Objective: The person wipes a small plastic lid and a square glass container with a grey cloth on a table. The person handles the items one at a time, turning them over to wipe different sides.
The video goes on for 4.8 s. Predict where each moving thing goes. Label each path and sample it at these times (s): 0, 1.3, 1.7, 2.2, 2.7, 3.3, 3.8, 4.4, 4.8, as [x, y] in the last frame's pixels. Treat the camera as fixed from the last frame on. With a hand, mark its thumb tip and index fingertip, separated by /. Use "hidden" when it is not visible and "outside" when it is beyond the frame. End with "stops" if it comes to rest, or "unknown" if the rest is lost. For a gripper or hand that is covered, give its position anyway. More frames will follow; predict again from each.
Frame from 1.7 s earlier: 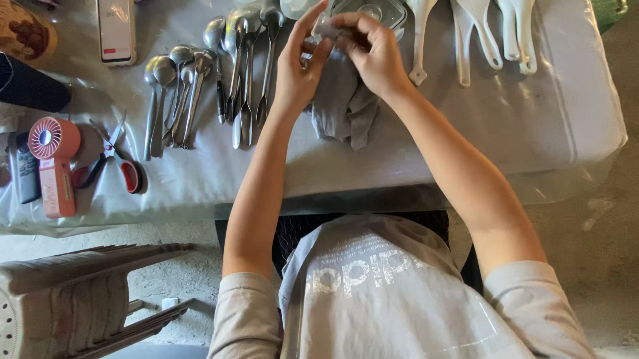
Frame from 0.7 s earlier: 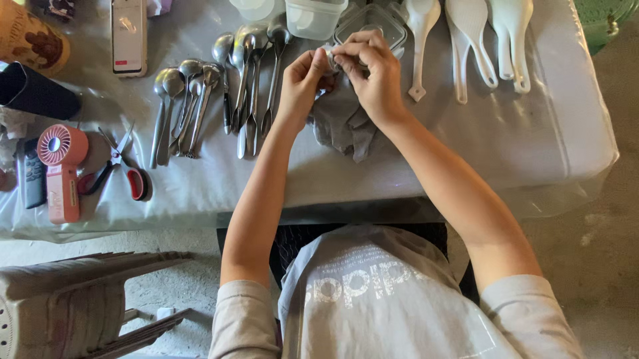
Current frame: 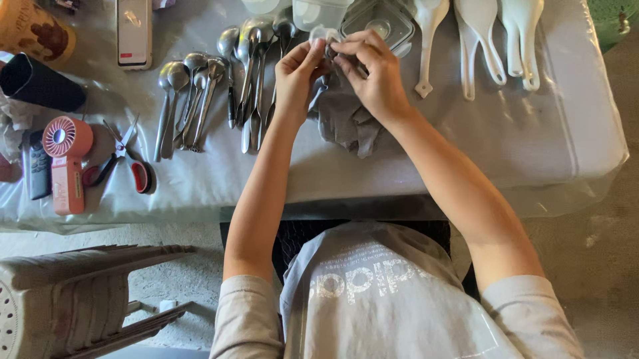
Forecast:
small clear plastic cup: [323, 39] [328, 37] [328, 38] [327, 37] [330, 35] [327, 31] [325, 42] [337, 30] [337, 33]
left hand: [319, 41]/[327, 45] [328, 47]/[335, 46] [323, 45]/[332, 51] [322, 45]/[332, 47] [325, 47]/[333, 47] [328, 44]/[331, 39] [324, 43]/[329, 45] [338, 49]/[336, 36] [338, 52]/[336, 44]
right hand: [339, 59]/[339, 47] [345, 48]/[345, 42] [347, 46]/[347, 38] [346, 42]/[346, 35] [349, 39]/[347, 33] [342, 51]/[343, 46] [338, 59]/[344, 47] [347, 54]/[351, 50] [356, 30]/[355, 34]

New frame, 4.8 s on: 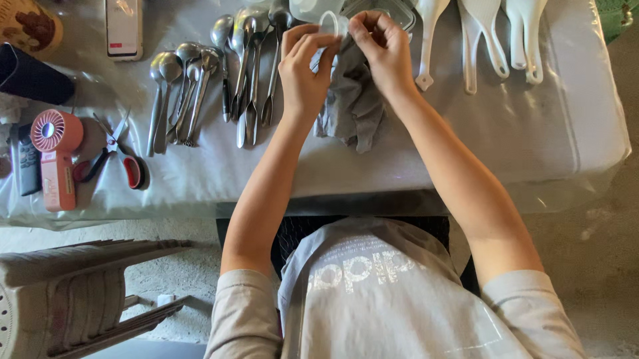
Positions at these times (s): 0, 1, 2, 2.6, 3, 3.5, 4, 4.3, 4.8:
grey cloth: [350, 98] [343, 106] [344, 107] [347, 101] [347, 104] [348, 107] [346, 116] [346, 109] [341, 110]
small clear plastic cup: [333, 25] [329, 30] [329, 32] [327, 25] [331, 30] [341, 34] [336, 47] [341, 38] [316, 28]
left hand: [335, 45]/[333, 36] [321, 35]/[327, 33] [328, 42]/[331, 32] [310, 33]/[323, 31] [327, 40]/[333, 39] [334, 41]/[343, 45] [330, 40]/[335, 55] [335, 42]/[342, 45] [297, 30]/[311, 26]
right hand: [354, 22]/[352, 26] [352, 44]/[348, 33] [347, 44]/[350, 35] [351, 26]/[347, 21] [341, 44]/[340, 40] [347, 43]/[360, 48] [341, 56]/[349, 52] [346, 50]/[359, 48] [337, 61]/[334, 59]

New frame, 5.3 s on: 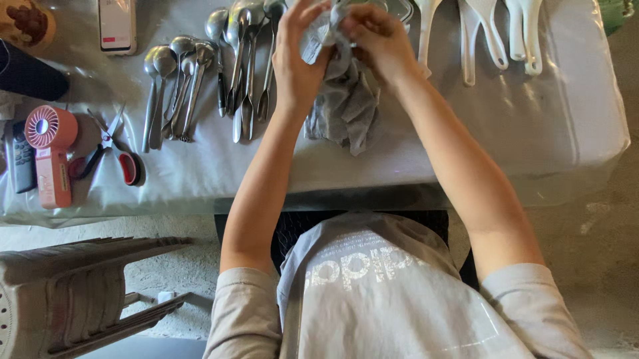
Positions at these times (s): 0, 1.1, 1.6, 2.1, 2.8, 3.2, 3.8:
small clear plastic cup: [324, 25] [334, 38] [325, 23] [321, 23] [327, 16] stops
left hand: [328, 44]/[304, 1] [340, 56]/[328, 14] [316, 26]/[324, 18] [299, 16]/[315, 40] [315, 28]/[318, 17] [324, 36]/[322, 22] [323, 33]/[326, 21]
right hand: [352, 26]/[350, 19] [348, 30]/[350, 20] [339, 31]/[343, 20] [326, 58]/[318, 30] [339, 35]/[338, 20] [338, 37]/[339, 26] [339, 39]/[337, 31]

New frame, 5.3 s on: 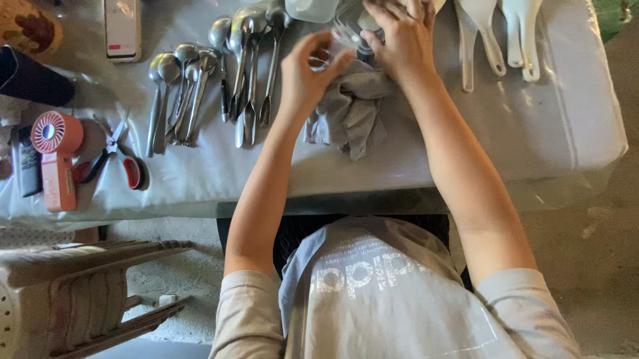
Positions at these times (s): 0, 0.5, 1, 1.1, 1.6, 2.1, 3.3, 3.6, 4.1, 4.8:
grey cloth: [349, 106] [349, 106] [349, 106] [349, 106] [340, 106] [346, 88] [346, 95] [344, 87] [347, 96] [346, 101]
small clear plastic cup: [319, 59] [295, 44] hidden hidden hidden hidden hidden hidden hidden [284, 53]
small clear round plastic lid: hidden [368, 18] [337, 36] [321, 25] [311, 22] [324, 31] [306, 27] [307, 27] [329, 29] [333, 41]
left hand: [349, 58]/[333, 41] [306, 51]/[279, 30] [330, 47]/[324, 31] [321, 39]/[316, 29] [310, 32]/[301, 10] [331, 44]/[325, 19] [298, 30]/[299, 25] [298, 27]/[299, 24] [321, 35]/[321, 36] [332, 47]/[333, 36]
right hand: [366, 33]/[369, 4] [374, 12]/[371, 15] [350, 31]/[346, 28] [349, 45]/[355, 38] [349, 61]/[349, 57] [373, 19]/outside [351, 33]/[345, 49] [373, 4]/[385, 13] [354, 34]/[350, 34] [339, 45]/[345, 33]

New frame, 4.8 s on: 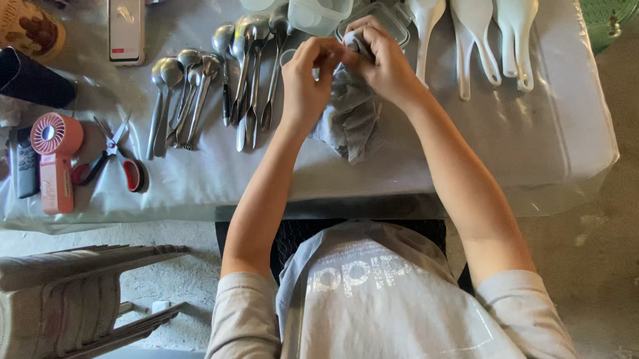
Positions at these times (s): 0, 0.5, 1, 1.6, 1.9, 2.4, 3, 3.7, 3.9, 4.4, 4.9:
small clear round plastic lid: [336, 50] [335, 46] [335, 49] [335, 45] [339, 49] [334, 37] [342, 39] [327, 28] stops
left hand: [335, 55]/[337, 45] [333, 53]/[330, 34] [333, 53]/[331, 46] [331, 55]/[332, 37] [335, 59]/[333, 48] [325, 47]/[328, 38] [337, 50]/[334, 34] [317, 44]/[321, 40] [320, 45]/[322, 44] [322, 46]/[327, 44] [318, 45]/[320, 52]

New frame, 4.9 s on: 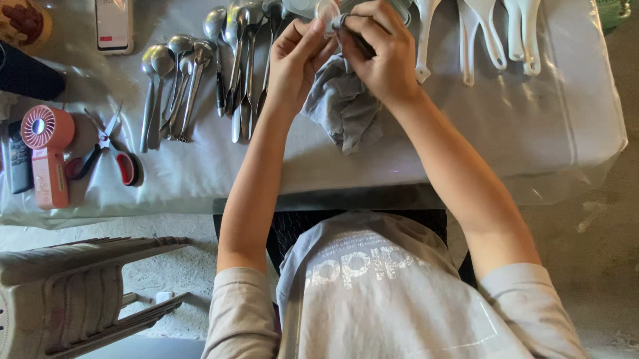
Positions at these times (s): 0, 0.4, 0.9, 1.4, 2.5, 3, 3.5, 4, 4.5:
small clear round plastic lid: [329, 15] [334, 23] [329, 18] [328, 20] [336, 23] stops
left hand: [315, 29]/[317, 38] [332, 46]/[324, 9] [329, 38]/outside [330, 40]/outside [336, 42]/[332, 2] [334, 41]/[332, 5] [333, 38]/[333, 4] stops
right hand: [340, 31]/[344, 25] [343, 27]/[347, 16] [347, 33]/[346, 20] [343, 32]/[344, 19] [348, 20]/[351, 12] [347, 21]/[351, 15] [347, 26]/[346, 21] [346, 24]/[343, 22] [346, 24]/[348, 15]

